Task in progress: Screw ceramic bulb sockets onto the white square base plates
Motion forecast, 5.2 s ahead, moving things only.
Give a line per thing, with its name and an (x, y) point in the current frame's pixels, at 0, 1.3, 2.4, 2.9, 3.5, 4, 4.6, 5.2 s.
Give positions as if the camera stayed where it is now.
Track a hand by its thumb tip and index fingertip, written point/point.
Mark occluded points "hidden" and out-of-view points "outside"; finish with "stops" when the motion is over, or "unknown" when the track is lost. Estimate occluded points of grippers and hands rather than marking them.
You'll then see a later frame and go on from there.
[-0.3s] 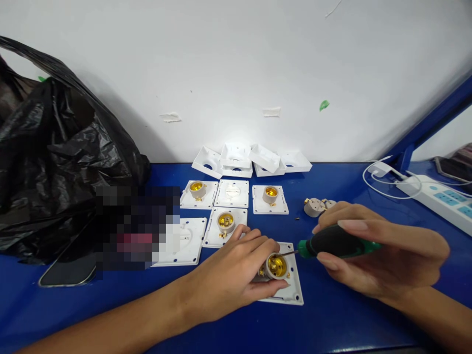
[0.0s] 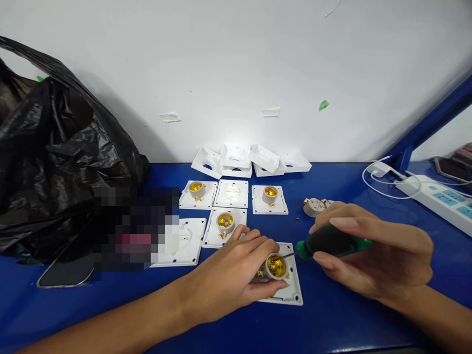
green and black screwdriver: (328, 242) (302, 231) (303, 233) (310, 241) (301, 233) (307, 241) (305, 235) (304, 234)
left hand: (282, 287)/(278, 262) (284, 286)/(279, 265) (285, 287)/(281, 264) (285, 286)/(279, 270) (284, 287)/(280, 264) (284, 285)/(278, 268) (284, 285)/(275, 271) (284, 285)/(278, 268)
right hand: (312, 246)/(319, 211) (300, 256)/(319, 213) (300, 258)/(312, 201) (291, 263)/(330, 219) (292, 257)/(308, 210) (289, 263)/(318, 222) (294, 255)/(314, 215) (297, 256)/(317, 213)

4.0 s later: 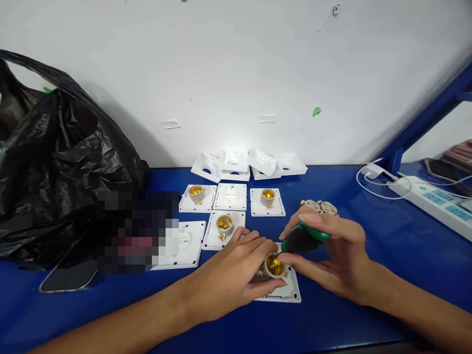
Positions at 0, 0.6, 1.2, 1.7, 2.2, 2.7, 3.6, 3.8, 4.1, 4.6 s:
green and black screwdriver: (300, 239) (299, 234) (297, 233) (304, 235) (307, 235) (342, 225) (322, 185) (318, 187) (318, 187) (345, 190)
white square base plate: (277, 272) (277, 272) (278, 273) (278, 273) (277, 272) (277, 272) (274, 279) stops
small dark screw: (295, 220) (295, 220) (295, 220) (295, 220) (295, 220) (295, 220) (295, 220) (295, 217) (295, 219) (288, 226)
left hand: (282, 284)/(276, 268) (282, 284)/(273, 270) (282, 284)/(276, 268) (283, 285)/(272, 271) (286, 284)/(274, 270) (281, 287)/(278, 265) (284, 295)/(272, 272) (283, 293)/(264, 272) (274, 297)/(277, 264) (284, 294)/(270, 272)
right hand: (285, 261)/(307, 220) (290, 254)/(304, 214) (293, 255)/(307, 212) (293, 255)/(316, 218) (292, 255)/(314, 215) (307, 241)/(372, 195) (305, 190)/(319, 164) (304, 190)/(316, 166) (303, 191)/(315, 168) (322, 189)/(350, 165)

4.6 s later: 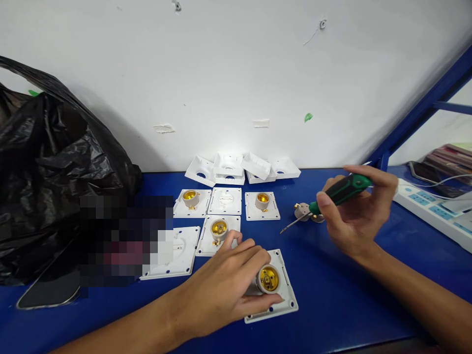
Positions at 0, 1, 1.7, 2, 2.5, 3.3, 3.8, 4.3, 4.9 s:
green and black screwdriver: (336, 194) (350, 225) (334, 234) (329, 238) (321, 244) (311, 249) (310, 251) (310, 255) (310, 258)
small dark screw: (282, 231) (281, 256) (282, 257) (283, 259) (285, 262) (287, 262) hidden hidden hidden
right hand: (315, 193)/(340, 170) (322, 228)/(362, 198) (306, 236)/(338, 206) (303, 237)/(317, 211) (300, 241)/(307, 227) (294, 249)/(290, 237) (293, 251)/(289, 237) (293, 255)/(287, 241) (295, 259)/(284, 245)

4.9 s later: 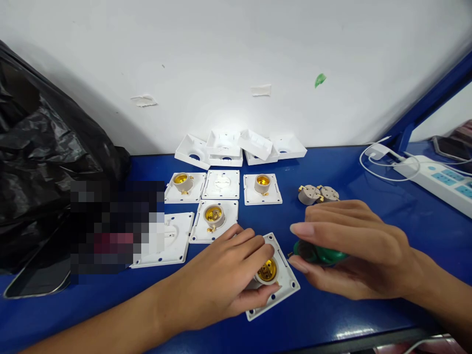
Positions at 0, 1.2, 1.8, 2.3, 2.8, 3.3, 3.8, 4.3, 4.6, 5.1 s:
green and black screwdriver: (319, 254) (318, 256) (317, 257) (317, 258) (318, 260) (319, 264) (321, 274) (322, 276) stops
right hand: (298, 253)/(285, 237) (301, 253)/(285, 239) (300, 253)/(285, 242) (303, 251)/(285, 243) (299, 266)/(283, 240) (304, 258)/(287, 244) (298, 256)/(298, 254) (302, 262)/(304, 263) (301, 249)/(304, 258) (309, 244)/(298, 259)

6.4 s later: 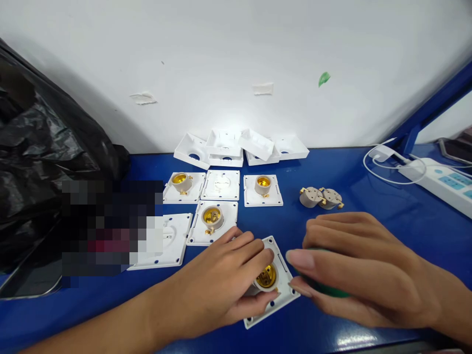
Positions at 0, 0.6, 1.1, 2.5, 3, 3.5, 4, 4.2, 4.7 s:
green and black screwdriver: (325, 288) (325, 288) (325, 291) (315, 277) (315, 279) (314, 297) (311, 305) (312, 304) (312, 301)
right hand: (302, 267)/(295, 263) (306, 262)/(283, 258) (311, 256)/(297, 271) (307, 285)/(286, 275) (301, 298)/(291, 286) (298, 285)/(299, 290) (295, 300)/(307, 295) (298, 301)/(300, 291) (298, 284)/(298, 277)

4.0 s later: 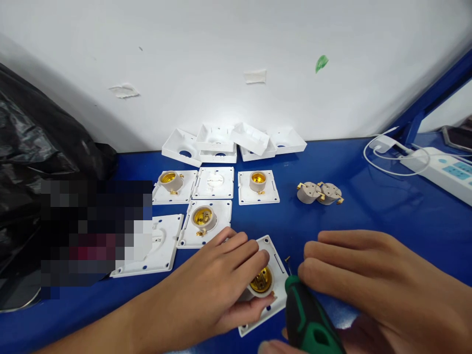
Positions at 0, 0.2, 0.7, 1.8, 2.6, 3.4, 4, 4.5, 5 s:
green and black screwdriver: (308, 318) (309, 317) (308, 313) (308, 317) (305, 320) (307, 319) (305, 290) (297, 242) (347, 282)
small dark screw: (288, 259) (287, 259) (288, 259) (288, 259) (289, 258) (291, 257) (287, 268) (276, 289) (280, 276)
right hand: (290, 311)/(304, 305) (293, 314)/(295, 300) (292, 296)/(294, 284) (291, 314)/(299, 304) (317, 308)/(309, 318) unknown

